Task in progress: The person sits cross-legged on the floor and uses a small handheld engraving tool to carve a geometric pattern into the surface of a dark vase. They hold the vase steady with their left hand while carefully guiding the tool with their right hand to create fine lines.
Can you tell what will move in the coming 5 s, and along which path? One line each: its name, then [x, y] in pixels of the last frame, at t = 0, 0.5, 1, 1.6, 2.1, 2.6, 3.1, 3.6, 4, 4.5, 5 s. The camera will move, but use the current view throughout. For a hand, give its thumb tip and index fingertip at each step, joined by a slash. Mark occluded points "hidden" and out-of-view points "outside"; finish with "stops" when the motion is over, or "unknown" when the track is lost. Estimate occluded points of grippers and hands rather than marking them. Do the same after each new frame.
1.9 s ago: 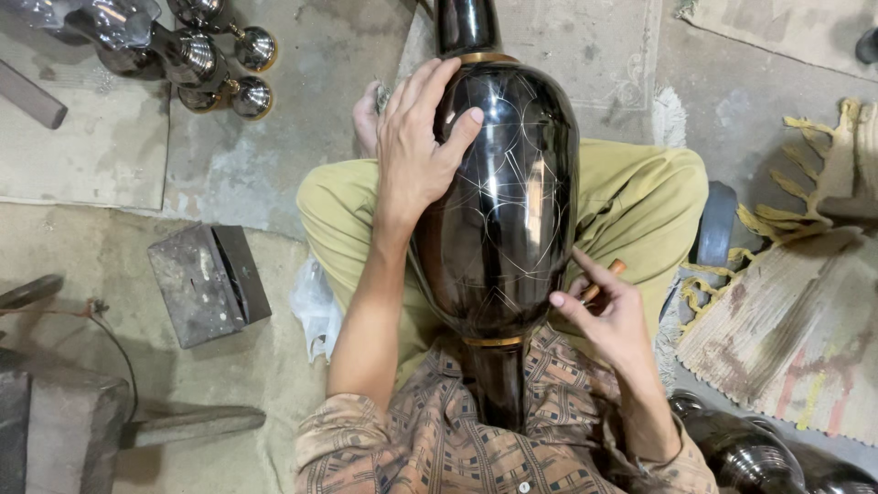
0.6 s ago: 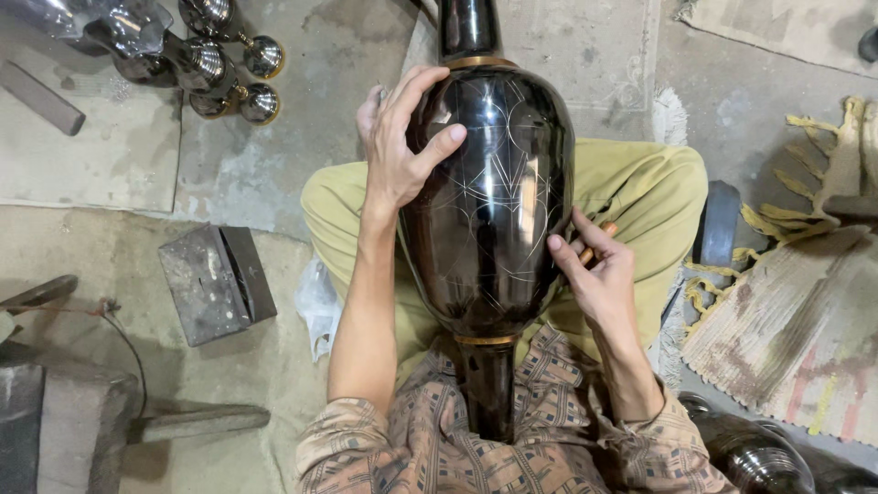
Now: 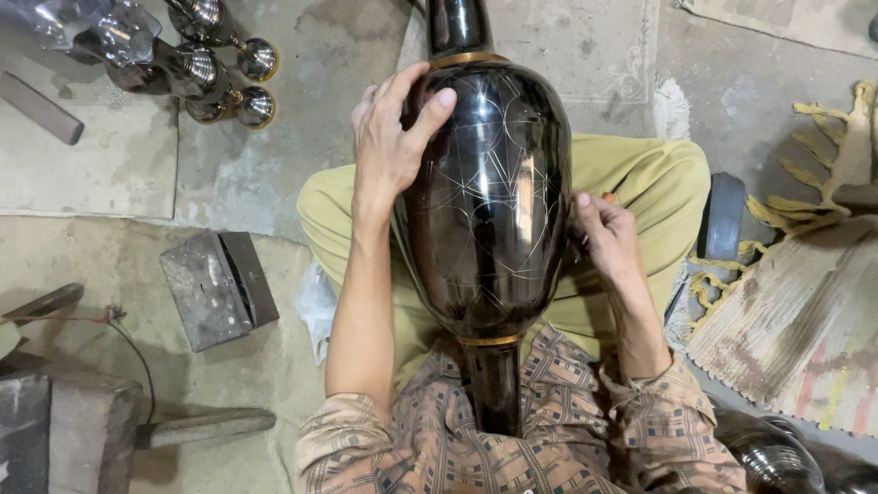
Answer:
wooden-handled engraving tool: [595, 214] [594, 227] [585, 227] [563, 228] [542, 227] [533, 229] [523, 230] [518, 230] [517, 230] [514, 226] [515, 222]
left hand: [449, 100]/[420, 69] [412, 118]/[411, 80] [430, 117]/[413, 86] [433, 117]/[413, 83] [434, 117]/[416, 84] [434, 117]/[410, 81] stops
right hand: [580, 189]/[574, 222] [550, 219]/[578, 189] [541, 239]/[559, 195] [512, 224]/[525, 211] [492, 223]/[502, 212] [482, 219]/[488, 216] [474, 224]/[476, 221] [472, 225]/[469, 222] [468, 228]/[466, 230] [471, 232]/[465, 231] [475, 235]/[467, 234]

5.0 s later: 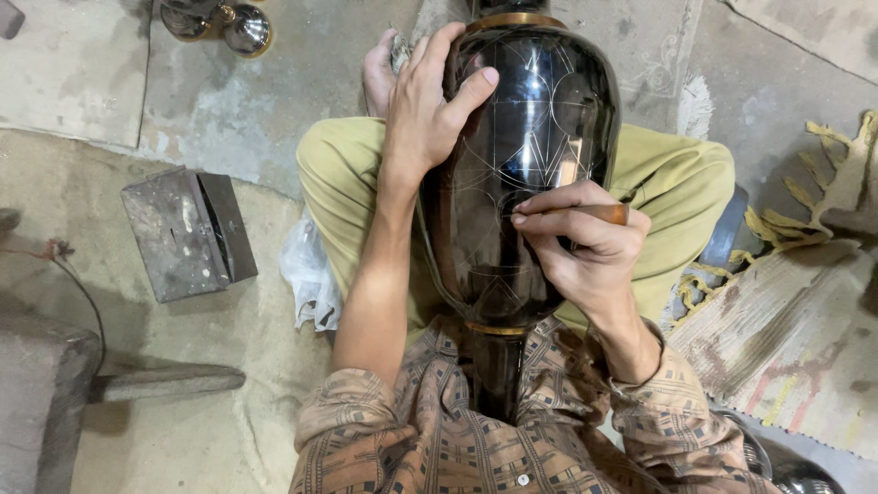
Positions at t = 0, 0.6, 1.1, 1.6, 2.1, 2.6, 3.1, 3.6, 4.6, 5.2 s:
wooden-handled engraving tool: [578, 214] [576, 214] [581, 219] [585, 227] [591, 231] [594, 235] [599, 236] [635, 178] [643, 170] [643, 186]
right hand: [526, 221]/[522, 221] [530, 232]/[524, 232] [547, 247]/[533, 242] [550, 251]/[538, 251] [555, 257]/[544, 260] [555, 262]/[552, 263] [561, 267]/[558, 269] [587, 197]/[594, 190] [588, 191]/[597, 195] [585, 195]/[599, 204]

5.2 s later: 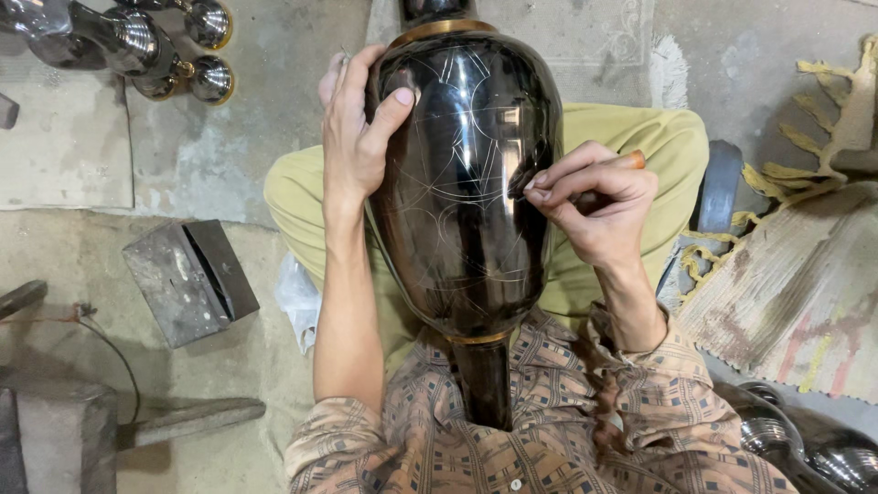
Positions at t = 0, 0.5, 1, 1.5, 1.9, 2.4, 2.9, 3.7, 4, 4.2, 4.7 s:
wooden-handled engraving tool: [593, 172] [600, 197] [597, 211] [599, 229] [595, 245] [593, 250] [586, 259] [585, 271] [579, 275] [577, 278] [566, 291]
right hand: [535, 190]/[548, 198] [541, 201]/[556, 210] [540, 206]/[552, 217] [543, 220]/[556, 229] [539, 233]/[551, 242] [537, 234]/[549, 246] [531, 243]/[541, 257] [531, 250]/[540, 264] [524, 255]/[534, 271] [523, 258]/[531, 275] [509, 272]/[519, 290]

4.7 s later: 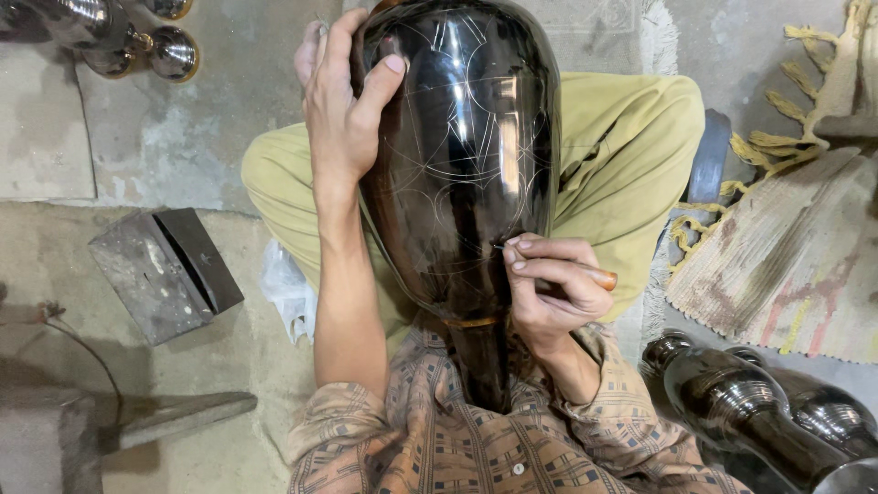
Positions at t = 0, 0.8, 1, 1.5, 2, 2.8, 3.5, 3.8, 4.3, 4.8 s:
wooden-handled engraving tool: [567, 263] [564, 256] [584, 197] [559, 198] [552, 205] [548, 204] [546, 201] stops
right hand: [507, 247]/[518, 265] [504, 248]/[517, 259] [524, 203]/[529, 204] [497, 191]/[507, 186] [489, 194]/[501, 194] [484, 199]/[491, 203] [485, 200]/[492, 204] [486, 200]/[491, 205] [492, 202]/[487, 205] [487, 208]/[489, 213]

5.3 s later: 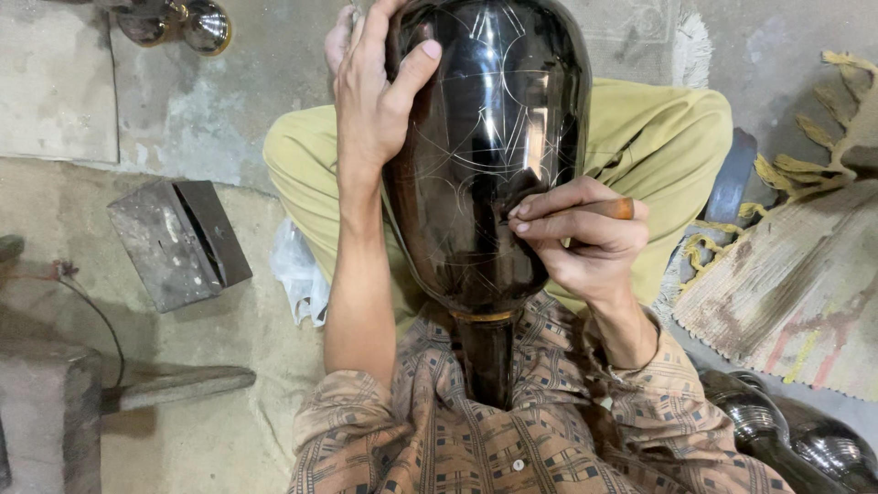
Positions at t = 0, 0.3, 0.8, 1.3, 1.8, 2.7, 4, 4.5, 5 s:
wooden-handled engraving tool: [579, 211] [579, 218] [581, 225] [592, 144] [596, 146] [610, 169] [610, 207] [606, 224] [597, 241]
right hand: [525, 221]/[524, 224] [532, 233]/[528, 238] [544, 243]/[533, 250] [532, 175]/[532, 170] [543, 176]/[540, 181] [542, 182]/[551, 190] [541, 204]/[555, 213] [541, 219]/[553, 228] [533, 234]/[545, 246]

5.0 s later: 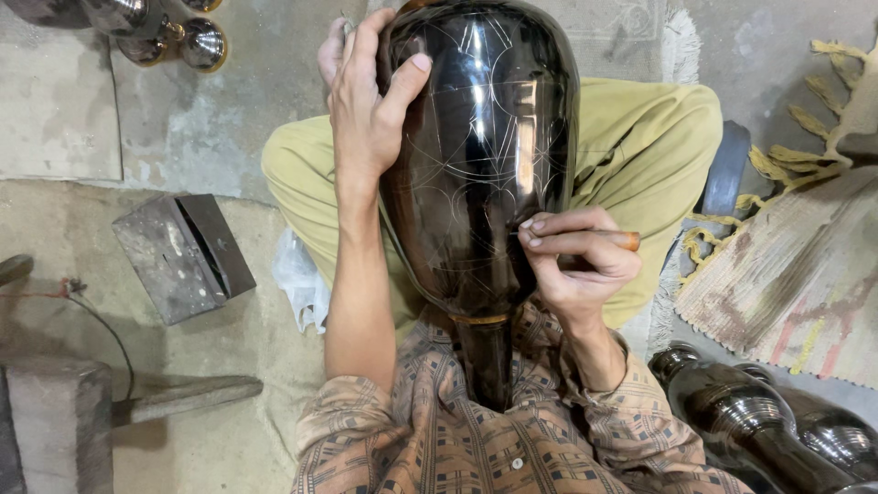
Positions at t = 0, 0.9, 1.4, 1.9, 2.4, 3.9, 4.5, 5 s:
wooden-handled engraving tool: [586, 236] [584, 202] [581, 209] [576, 209] [573, 206] [569, 206] [572, 215] [578, 214]
right hand: [524, 231]/[535, 242] [518, 197]/[530, 194] [516, 197]/[527, 196] [510, 195]/[520, 196] [506, 193]/[518, 197] [517, 215]/[515, 220] [520, 225]/[519, 231] [525, 229]/[526, 231]

